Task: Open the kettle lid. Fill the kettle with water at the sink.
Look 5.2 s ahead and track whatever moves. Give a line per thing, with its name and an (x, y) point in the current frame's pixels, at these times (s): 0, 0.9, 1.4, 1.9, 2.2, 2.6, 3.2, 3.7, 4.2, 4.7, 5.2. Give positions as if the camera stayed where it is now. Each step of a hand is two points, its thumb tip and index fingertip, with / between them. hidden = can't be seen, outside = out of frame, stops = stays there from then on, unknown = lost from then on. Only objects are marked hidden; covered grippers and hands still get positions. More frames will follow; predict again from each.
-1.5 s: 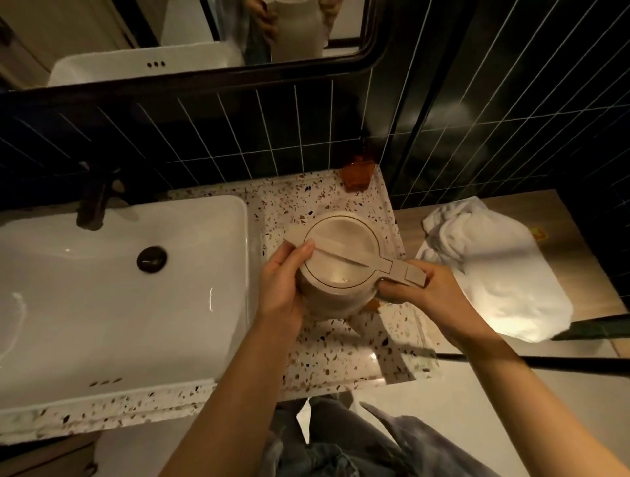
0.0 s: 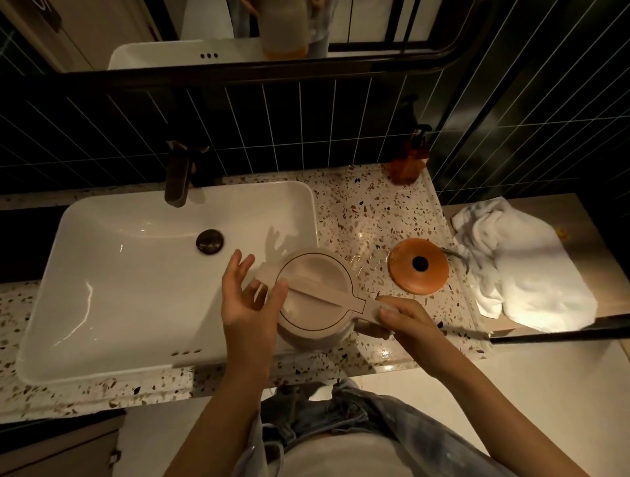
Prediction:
beige electric kettle with hinged lid: (314, 298) (318, 294) (314, 292) (315, 297) (308, 295) (245, 262) (190, 254) (190, 227) (196, 231) stops
dark metal faucet lever: (191, 149) (191, 149) (191, 149) (191, 149) (191, 149) (191, 149) (191, 149) (191, 149) (191, 149) (197, 144) (204, 145)
left hand: (281, 279)/(242, 249) (313, 273)/(296, 242) (365, 287)/(345, 242) (284, 268)/(283, 242) (270, 266)/(286, 261) (199, 233)/(221, 235) (155, 218)/(172, 226) (161, 198)/(172, 201) (158, 203)/(154, 197) (190, 161)/(184, 134) (198, 150)/(195, 130)
right hand: (377, 310)/(376, 333) (369, 302)/(360, 327) (377, 301)/(368, 325) (375, 302)/(367, 326) (369, 298)/(367, 327) (307, 252)/(301, 274) (227, 223)/(224, 234) (226, 205)/(224, 219) (227, 211)/(230, 229) (225, 207)/(228, 227) (227, 204)/(230, 222)

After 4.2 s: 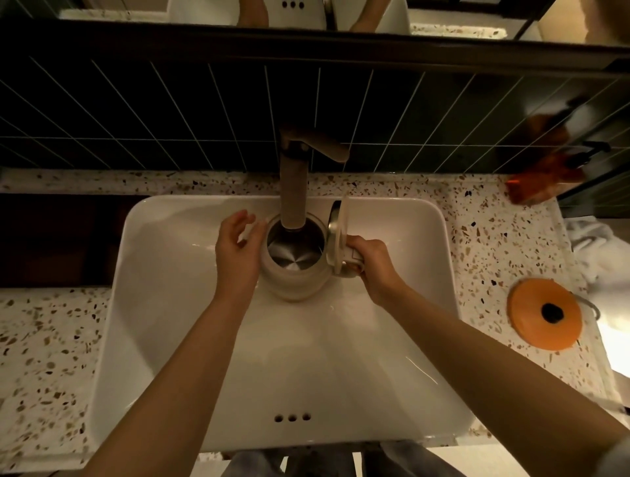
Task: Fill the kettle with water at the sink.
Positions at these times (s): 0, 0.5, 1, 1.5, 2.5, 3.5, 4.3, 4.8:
left hand: (262, 221)/(253, 210) (321, 173)/(319, 134) (329, 157)/(327, 128) (313, 158)/(291, 115) (256, 225)/(269, 231) (267, 225)/(280, 235) (264, 223)/(277, 235) (259, 224)/(273, 236)
right hand: (344, 237)/(337, 254) (345, 232)/(337, 254) (348, 229)/(343, 249) (347, 229)/(338, 244) (347, 235)/(336, 250) (346, 234)/(344, 266) (346, 234)/(345, 263) (347, 233)/(350, 260)

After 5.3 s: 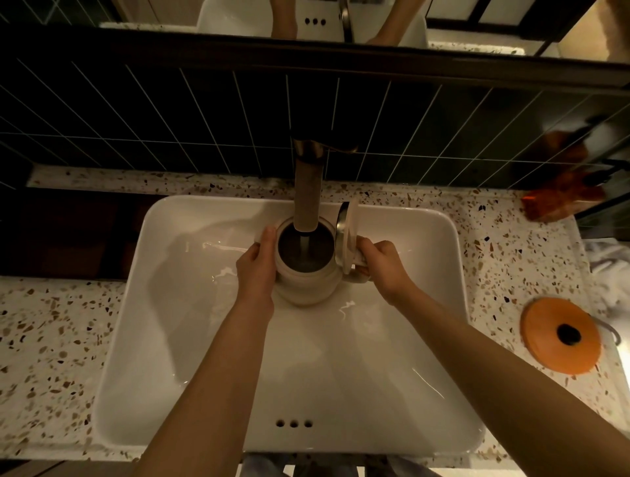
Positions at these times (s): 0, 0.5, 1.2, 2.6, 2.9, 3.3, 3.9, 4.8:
beige electric kettle with hinged lid: (308, 260) (309, 260) (309, 259) (310, 261) (310, 259) (309, 259) (319, 277) (527, 434)
left hand: (270, 224)/(283, 237) (278, 227)/(283, 235) (266, 214)/(262, 203) (332, 186)/(348, 155) (287, 177)/(283, 148) (253, 235)/(280, 232) (283, 256)/(289, 251) (493, 405)/(463, 364)
right hand: (356, 239)/(356, 264) (357, 238)/(354, 262) (358, 237)/(353, 257) (360, 237)/(352, 257) (359, 238)/(353, 253) (359, 238)/(352, 251) (373, 262)/(362, 281) outside/(578, 426)

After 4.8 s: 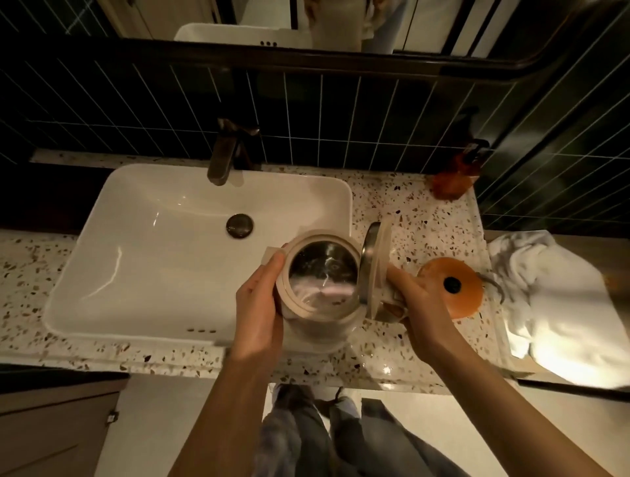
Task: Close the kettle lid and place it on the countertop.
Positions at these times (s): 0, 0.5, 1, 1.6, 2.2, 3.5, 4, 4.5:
beige electric kettle with hinged lid: (321, 289) (340, 315) (344, 318) (357, 320) (351, 322) (381, 308) (495, 271) (496, 268)
left hand: (283, 256)/(295, 254) (303, 288)/(312, 286) (356, 277)/(352, 245) (363, 288)/(365, 247) (349, 314)/(356, 266) (357, 281)/(351, 263) (488, 253)/(458, 240) (487, 252)/(465, 238)
right hand: (385, 267)/(376, 299) (401, 299)/(395, 333) (399, 301)/(397, 332) (399, 303)/(401, 343) (400, 304)/(398, 339) (443, 293)/(432, 318) (556, 263)/(535, 271) (548, 264)/(539, 269)

